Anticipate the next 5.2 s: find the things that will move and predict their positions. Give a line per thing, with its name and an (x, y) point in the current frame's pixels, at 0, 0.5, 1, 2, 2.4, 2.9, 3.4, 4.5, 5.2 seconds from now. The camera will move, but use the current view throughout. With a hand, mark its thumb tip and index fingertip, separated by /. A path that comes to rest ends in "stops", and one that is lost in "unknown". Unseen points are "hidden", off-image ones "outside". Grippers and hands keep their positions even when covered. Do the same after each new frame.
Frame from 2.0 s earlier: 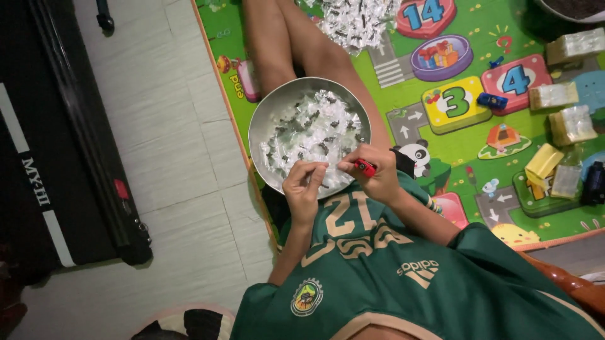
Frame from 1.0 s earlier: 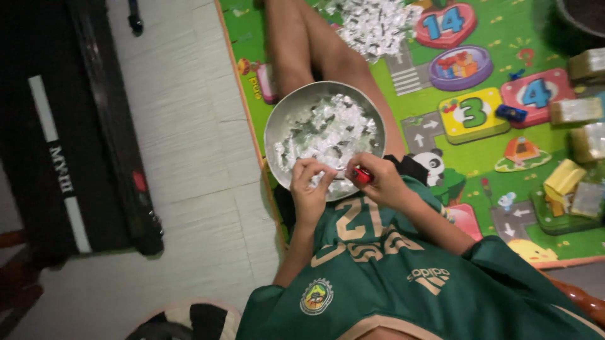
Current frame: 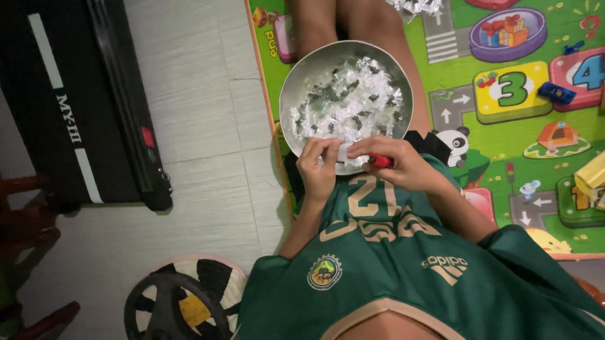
red lighter: (380, 161) (377, 162) (417, 99) (396, 137) (385, 138) (396, 149) (396, 155) (400, 147) (394, 148)
small clear plastic packet: hidden hidden hidden (343, 130) (353, 135) (364, 149) (369, 151) (370, 147) (365, 148)
left hand: (338, 139)/(343, 142) (337, 141)/(343, 145) (288, 134)/(299, 132) (340, 127)/(335, 124) (342, 123)/(342, 122) (352, 148)/(363, 136) (363, 154)/(371, 132) (367, 150)/(348, 122) (365, 146)/(345, 122)
right hand: (363, 165)/(351, 157) (363, 171)/(349, 160) (403, 109)/(400, 101) (379, 141)/(375, 135) (358, 141)/(363, 129) (367, 147)/(371, 145) (374, 157)/(369, 154) (370, 148)/(385, 135) (364, 151)/(382, 127)

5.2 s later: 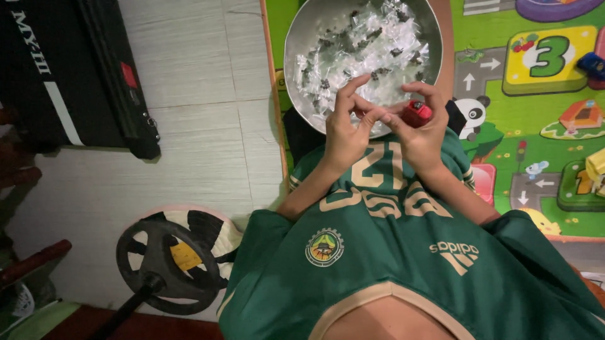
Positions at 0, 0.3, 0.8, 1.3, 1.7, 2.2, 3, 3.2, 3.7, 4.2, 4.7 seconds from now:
red lighter: (418, 112) (423, 115) (422, 119) (423, 124) (419, 121) (416, 123) (413, 125) (410, 126) (436, 99) (416, 127) (418, 138)
small clear plastic packet: (384, 110) (391, 108) (394, 107) (390, 111) (390, 112) (390, 115) (392, 122) (390, 123) (383, 109) (386, 112) (384, 125)
left hand: (384, 107)/(365, 75) (390, 114)/(384, 86) (392, 117)/(392, 98) (385, 114)/(382, 105) (386, 114)/(385, 105) (388, 117)/(383, 113) (391, 120)/(391, 118) (388, 121)/(387, 120) (374, 106)/(372, 103) (380, 116)/(385, 95) (379, 123)/(391, 98)
right hand: (381, 114)/(407, 85) (391, 108)/(406, 96) (391, 110)/(400, 99) (390, 112)/(397, 102) (387, 111)/(392, 103) (387, 114)/(391, 105) (394, 117)/(394, 119) (394, 120)/(395, 119) (396, 105)/(407, 81) (385, 114)/(397, 100) (393, 119)/(398, 116)

